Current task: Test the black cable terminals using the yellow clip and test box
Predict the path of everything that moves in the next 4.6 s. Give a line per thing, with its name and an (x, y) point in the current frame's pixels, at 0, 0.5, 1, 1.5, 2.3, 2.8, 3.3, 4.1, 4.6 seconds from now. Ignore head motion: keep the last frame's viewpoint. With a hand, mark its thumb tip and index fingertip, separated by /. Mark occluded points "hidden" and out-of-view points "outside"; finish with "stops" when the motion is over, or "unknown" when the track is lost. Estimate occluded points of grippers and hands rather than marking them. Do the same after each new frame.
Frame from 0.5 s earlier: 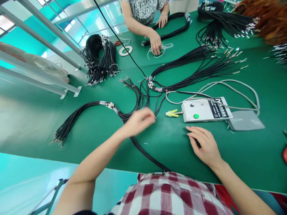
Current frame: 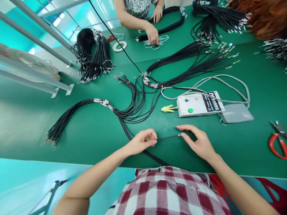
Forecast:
black cable with metal terminals: (165, 138) (177, 135) (175, 133) (175, 131) (173, 131) (170, 131) (165, 124) (159, 110) (159, 110)
left hand: (157, 141)/(154, 141) (178, 136)/(179, 134) (179, 134)/(176, 137) (176, 132)/(174, 135) (178, 131)/(176, 131) (169, 129)/(168, 132) (165, 123)/(163, 125) (160, 109)/(158, 110) (160, 110)/(159, 111)
right hand: (182, 134)/(179, 128) (184, 136)/(181, 129) (179, 130)/(179, 132) (179, 130)/(178, 132) (174, 131)/(175, 135) (175, 131)/(174, 131) (172, 123)/(170, 127) (172, 107)/(171, 109) (182, 111)/(180, 106)

